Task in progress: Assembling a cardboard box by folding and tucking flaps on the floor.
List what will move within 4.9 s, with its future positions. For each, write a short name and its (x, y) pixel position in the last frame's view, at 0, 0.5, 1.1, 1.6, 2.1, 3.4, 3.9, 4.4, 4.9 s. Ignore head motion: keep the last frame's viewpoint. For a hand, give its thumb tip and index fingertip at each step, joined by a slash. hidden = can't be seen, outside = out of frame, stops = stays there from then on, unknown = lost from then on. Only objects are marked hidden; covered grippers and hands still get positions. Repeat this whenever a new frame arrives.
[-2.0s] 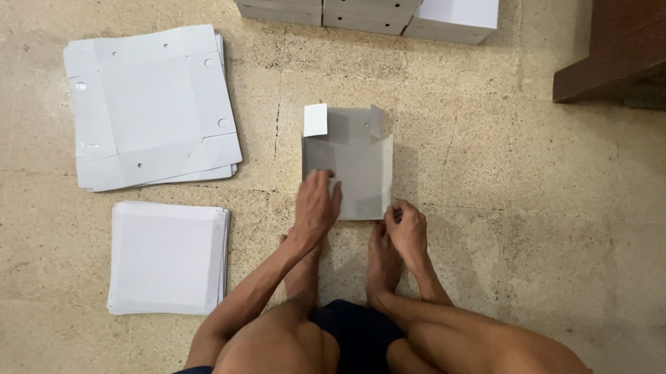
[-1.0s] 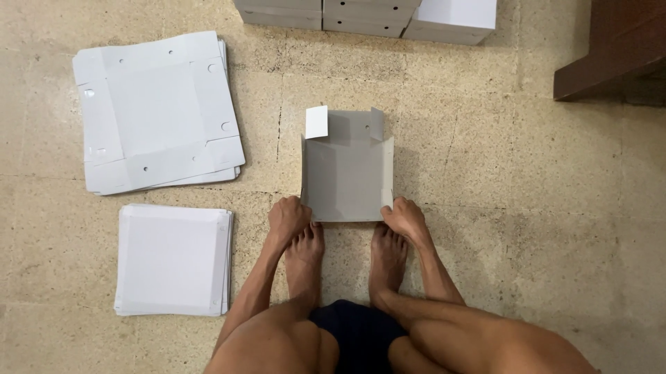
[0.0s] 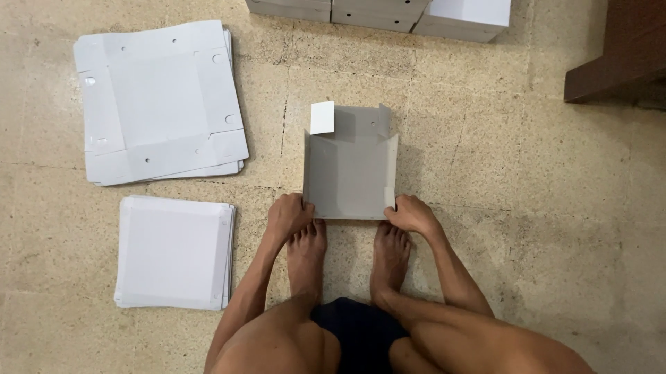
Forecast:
left hand: (308, 208)/(301, 215) (305, 207)/(300, 212) (322, 132)/(304, 126) (346, 119)/(332, 122) (340, 134)/(334, 120) (359, 130)/(337, 110) stops
right hand: (390, 209)/(402, 221) (388, 206)/(400, 212) (398, 143)/(405, 144) (368, 108)/(386, 117) (373, 115)/(387, 114) (369, 107)/(385, 102) (367, 124)/(381, 120) (364, 113)/(380, 96) (369, 127)/(379, 109)

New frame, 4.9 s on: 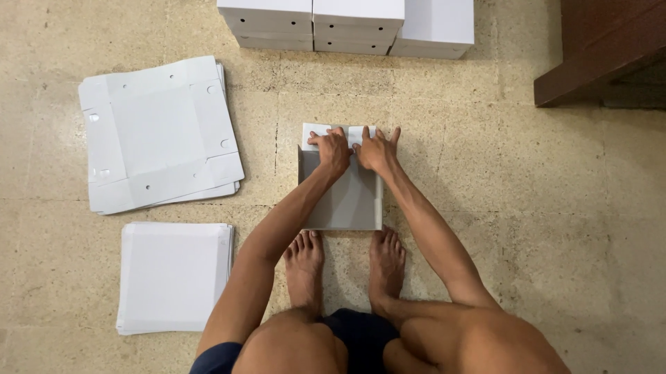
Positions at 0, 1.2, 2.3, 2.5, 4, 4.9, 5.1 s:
white cardboard box with gray interior: (341, 182) (341, 180) (342, 180) (342, 180) (343, 183) (339, 192) (339, 195)
left hand: (348, 149)/(328, 133) (349, 147)/(327, 130) (347, 146)/(327, 129) (348, 146)/(326, 128) (330, 123)/(317, 125) (298, 162)/(301, 146) (300, 166)/(301, 148)
right hand: (360, 146)/(368, 130) (355, 141)/(366, 124) (363, 127)/(369, 108) (364, 136)/(371, 119) (354, 124)/(367, 128) (378, 163)/(377, 149) (377, 168)/(376, 154)

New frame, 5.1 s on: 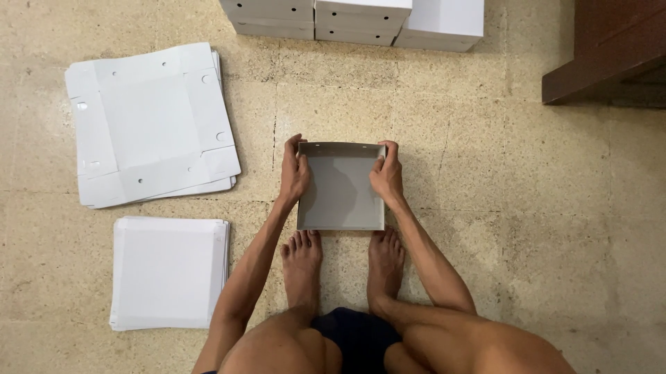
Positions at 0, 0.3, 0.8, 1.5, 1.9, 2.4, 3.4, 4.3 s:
left hand: (302, 156)/(303, 137) (309, 155)/(310, 135) (312, 154)/(318, 138) (313, 151)/(319, 139) (313, 154)/(316, 143) (314, 154)/(317, 141) (313, 158)/(318, 144) (309, 158)/(310, 134)

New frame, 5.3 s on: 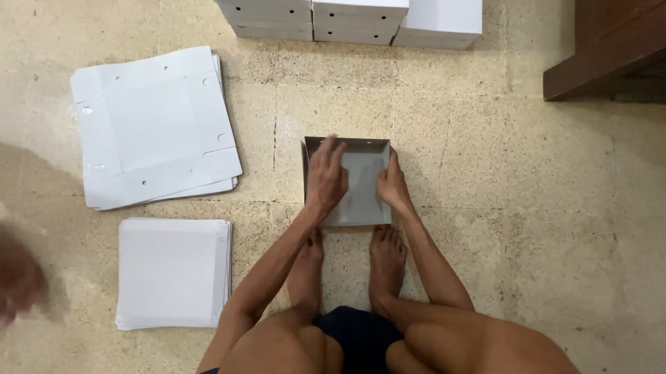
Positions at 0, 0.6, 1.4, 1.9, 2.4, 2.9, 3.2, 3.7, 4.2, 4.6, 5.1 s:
left hand: (337, 168)/(341, 144) (394, 158)/(384, 159) (392, 159)/(387, 155) (387, 159)/(387, 150) (387, 162)/(388, 149) (388, 163)/(388, 148) (388, 163)/(386, 146) (382, 150)/(382, 143) (382, 167)/(381, 164) (316, 152)/(301, 130) (305, 166)/(304, 133)
right hand: (383, 173)/(391, 147) (386, 169)/(388, 145) (389, 177)/(387, 151) (399, 149)/(393, 156) (395, 148)/(391, 155) (393, 148)/(388, 155) (390, 153)/(383, 161) (391, 150)/(383, 160) stops

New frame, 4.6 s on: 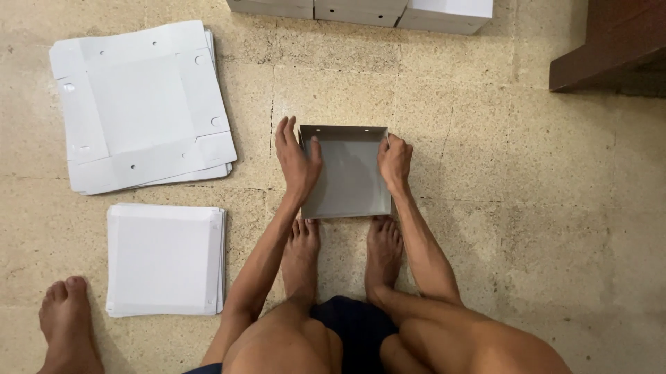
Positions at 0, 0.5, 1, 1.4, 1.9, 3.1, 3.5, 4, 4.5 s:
white cardboard box with gray interior: (346, 172) (345, 174) (345, 173) (345, 174) (336, 164) (334, 171) stops
left hand: (314, 140)/(298, 117) (301, 154)/(301, 119) (303, 152)/(305, 123) (302, 145)/(300, 125) (299, 135)/(302, 124) (374, 190)/(383, 187) (372, 209)/(373, 190) (371, 212)/(375, 201) (376, 211)/(375, 200)
right hand: (387, 138)/(385, 153) (385, 139)/(385, 153) (385, 141)/(383, 154) (385, 142)/(382, 150) (384, 140)/(378, 132) (381, 197)/(379, 186) stops

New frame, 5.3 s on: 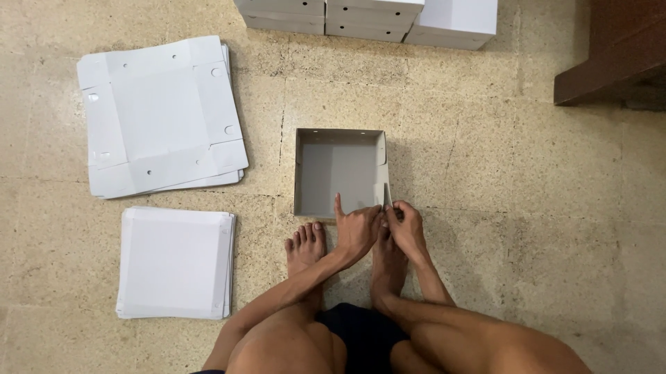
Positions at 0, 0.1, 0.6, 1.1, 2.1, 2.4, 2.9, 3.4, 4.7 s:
left hand: (377, 215)/(378, 209) (376, 215)/(377, 209) (374, 215)/(375, 210) (375, 215)/(377, 207) (316, 188)/(294, 164) (306, 209)/(299, 209) (303, 214)/(297, 216) (302, 215)/(297, 218) (309, 207)/(298, 213)
right hand: (387, 207)/(385, 212) (387, 207)/(384, 213) (384, 205)/(380, 213) (382, 207)/(379, 211) (381, 206)/(387, 219) (389, 212)/(396, 225) (389, 213)/(396, 221) (389, 210)/(397, 216) (384, 208)/(397, 213)

